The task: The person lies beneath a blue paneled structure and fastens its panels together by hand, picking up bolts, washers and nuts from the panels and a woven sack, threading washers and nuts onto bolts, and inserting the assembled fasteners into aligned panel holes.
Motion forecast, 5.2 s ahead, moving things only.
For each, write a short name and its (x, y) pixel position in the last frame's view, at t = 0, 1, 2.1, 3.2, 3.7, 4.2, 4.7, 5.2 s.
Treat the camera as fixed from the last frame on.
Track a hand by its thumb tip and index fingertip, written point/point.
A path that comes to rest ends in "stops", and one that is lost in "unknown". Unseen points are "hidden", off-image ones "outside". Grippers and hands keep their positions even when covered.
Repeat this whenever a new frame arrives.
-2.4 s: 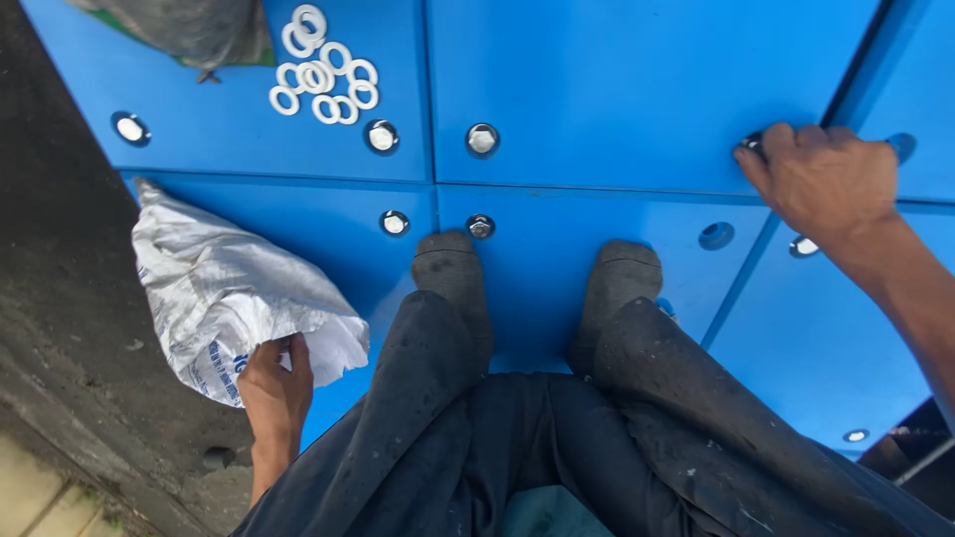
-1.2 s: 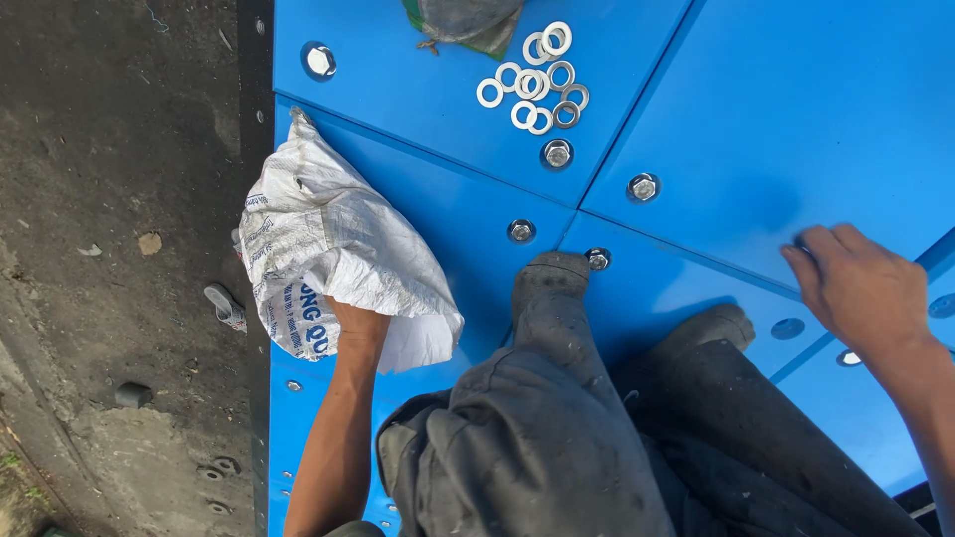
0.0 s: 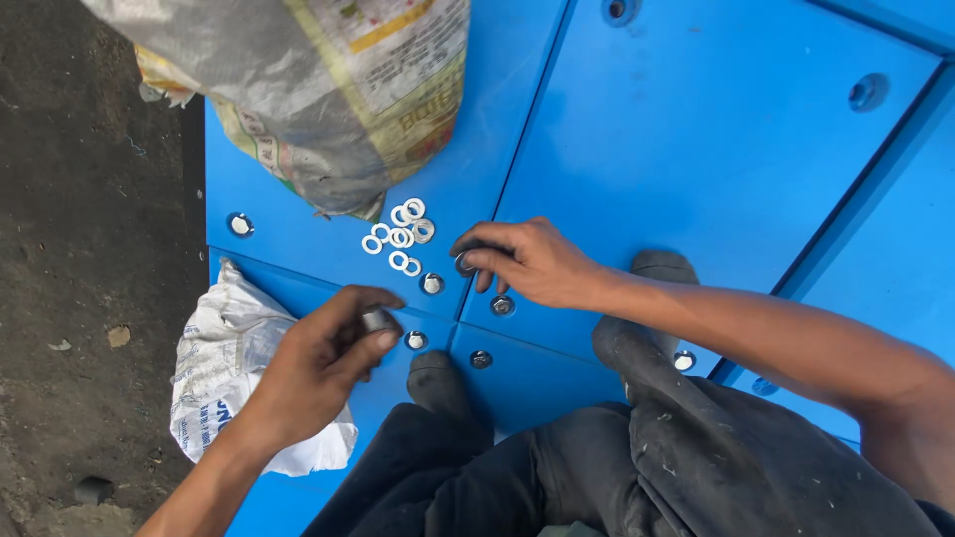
steel hex bolt: (379, 321) (930, 19) outside (620, 101) (622, 131) (624, 159) (603, 147) (580, 133)
flat steel washer: (464, 261) (786, 161) (722, 49) hidden hidden (772, 123) hidden hidden
left hand: (395, 340)/(401, 311) (660, 151)/(643, 131) (672, 117)/(668, 58) (462, 268)/(467, 234) (314, 361)/(312, 357) (306, 320)/(299, 329) (295, 332)/(291, 326) (257, 401)/(250, 406)
right hand: (466, 270)/(455, 267) (787, 163)/(761, 155) (732, 75)/(742, 41) (728, 92)/(765, 77) unknown

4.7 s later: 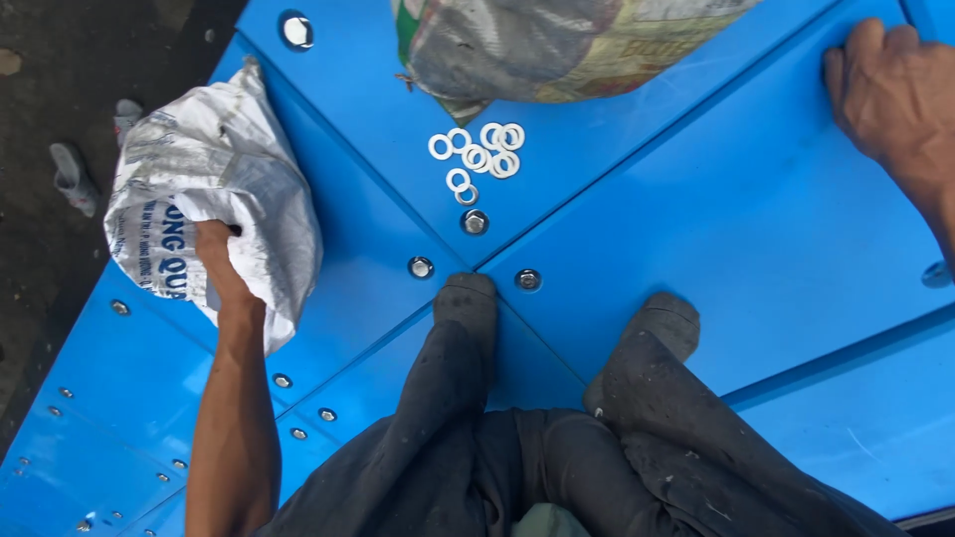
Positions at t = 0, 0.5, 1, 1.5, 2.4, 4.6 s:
steel hex bolt: (769, 24) outside stops
steel hex bolt: hidden (174, 313) (343, 327) (709, 208) (905, 281) hidden
flat steel washer: hidden hidden (438, 146) (737, 206) (905, 281) hidden
left hand: (231, 226)/(225, 218) (192, 311)/(181, 316) (366, 345)/(333, 323) (716, 234)/(699, 201) (725, 236)/(732, 203) (203, 177)/(166, 142)

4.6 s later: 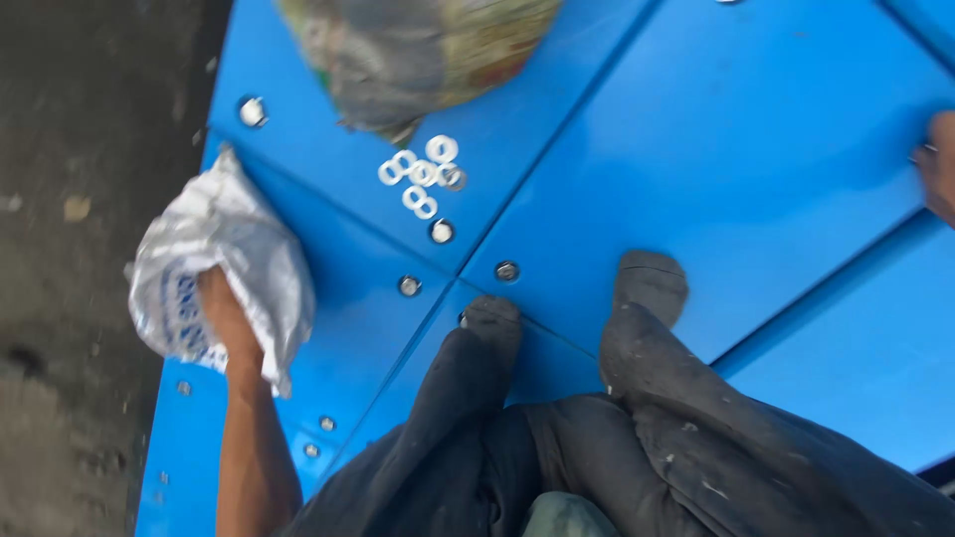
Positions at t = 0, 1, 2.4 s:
pile of steel washers: (422, 175) (422, 175) (380, 210)
left hand: (258, 278)/(229, 257) (264, 320)/(222, 314) (255, 293)/(260, 280)

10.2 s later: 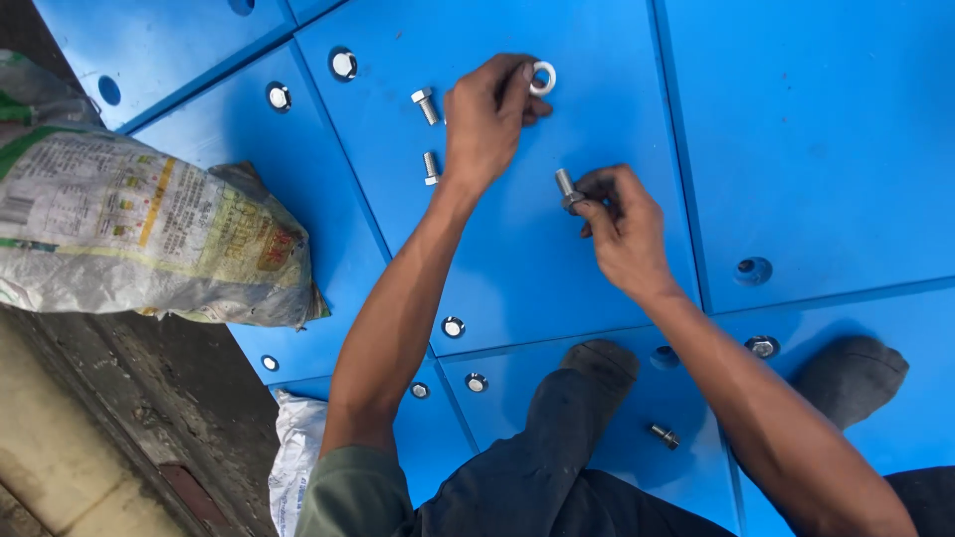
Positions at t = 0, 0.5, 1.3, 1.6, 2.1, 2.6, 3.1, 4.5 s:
steel hex bolt: (569, 189) (668, 248) (669, 290) (691, 296) (796, 289) (873, 287) (885, 290) (711, 262)
flat steel washer: (542, 78) (664, 229) (674, 266) (691, 288) (791, 295) (865, 291) (877, 293) (709, 268)
left hand: (533, 71)/(536, 64) (656, 241)/(664, 223) (668, 275)/(673, 265) (684, 293)/(695, 279) (731, 253)/(734, 238) (728, 246)/(729, 244) (703, 248)/(712, 243) unknown
right hand: (576, 205)/(581, 189) (686, 268)/(695, 258) (684, 306)/(689, 298) (703, 307)/(709, 298) (791, 308)/(795, 296) (885, 302)/(879, 298) (892, 306)/(883, 305) (711, 280)/(722, 263)

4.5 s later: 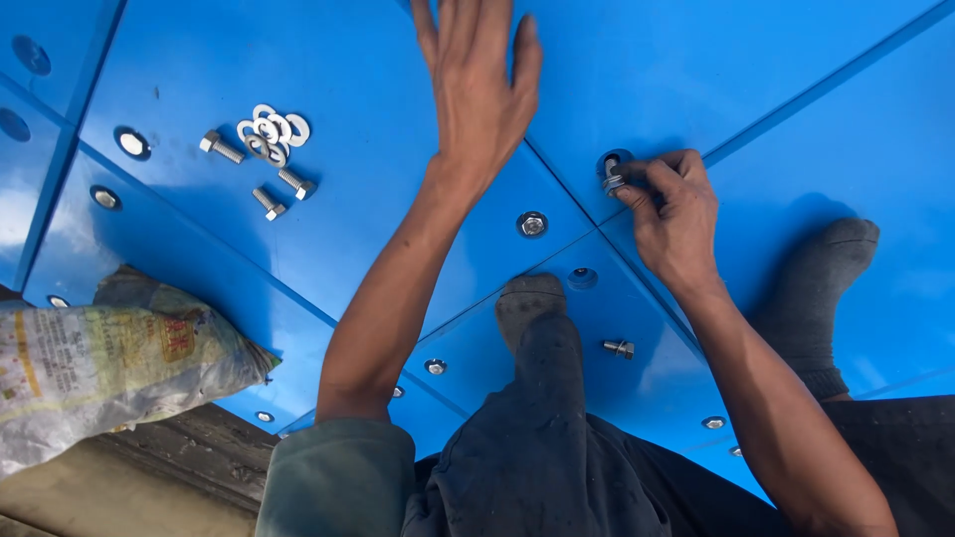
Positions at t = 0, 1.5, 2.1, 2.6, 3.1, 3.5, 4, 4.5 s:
steel hex bolt: (612, 175) (589, 173) (596, 163) (597, 166) (597, 167) (600, 180) (595, 167) (600, 169)
flat steel washer: (613, 180) (589, 174) hidden hidden hidden hidden hidden hidden
right hand: (617, 194)/(620, 172) (586, 187)/(594, 174) (588, 173)/(612, 165) (599, 182)/(617, 166) (602, 183)/(620, 173) (604, 193)/(622, 183) (596, 186)/(617, 176) (620, 180)/(613, 166)

